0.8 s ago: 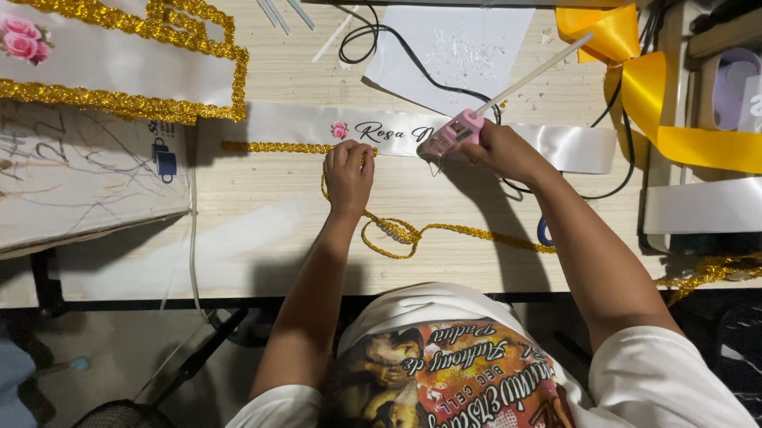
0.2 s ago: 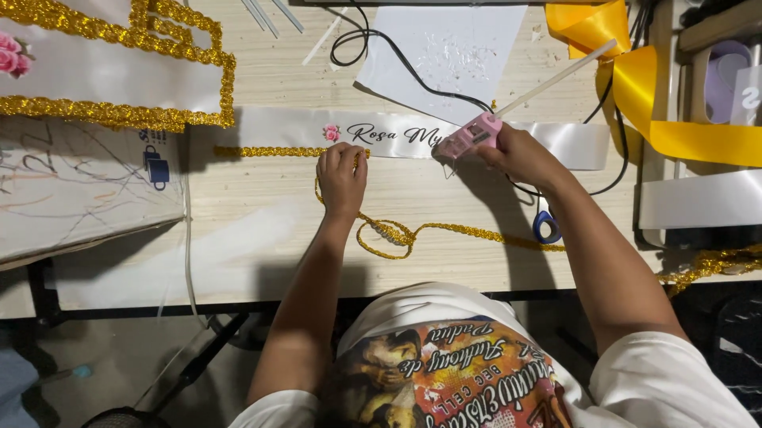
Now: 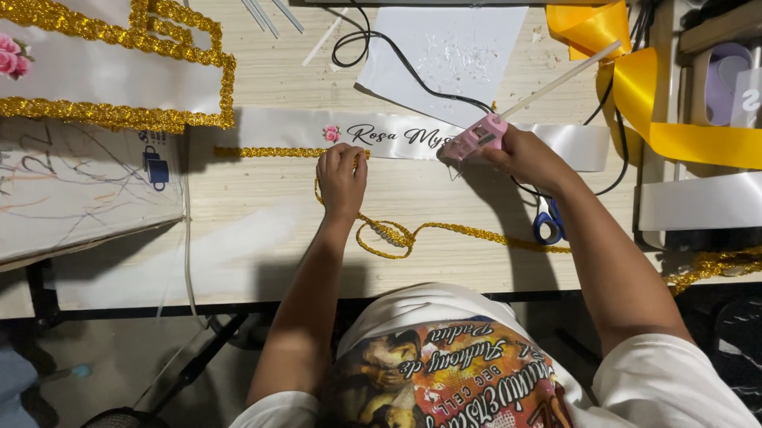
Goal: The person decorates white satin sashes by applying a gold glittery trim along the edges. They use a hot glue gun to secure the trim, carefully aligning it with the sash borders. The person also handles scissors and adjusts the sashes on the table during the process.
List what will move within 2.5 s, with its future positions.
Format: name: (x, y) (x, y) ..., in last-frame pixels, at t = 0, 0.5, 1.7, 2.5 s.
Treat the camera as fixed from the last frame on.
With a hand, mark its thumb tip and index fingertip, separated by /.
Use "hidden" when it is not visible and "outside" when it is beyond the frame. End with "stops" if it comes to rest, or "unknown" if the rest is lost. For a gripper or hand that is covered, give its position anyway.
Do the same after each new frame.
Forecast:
pink hot glue gun: (479, 136) (505, 140) (525, 38) (525, 38)
gold glittery trim strip: (377, 225) (376, 224) (370, 217) (374, 206)
left hand: (363, 156)/(360, 151) (364, 156)/(361, 150) (340, 154)/(341, 148) (357, 194)/(357, 184)
right hand: (483, 152)/(492, 148) (503, 156)/(514, 158) (410, 181)/(404, 172) (378, 188)/(370, 191)

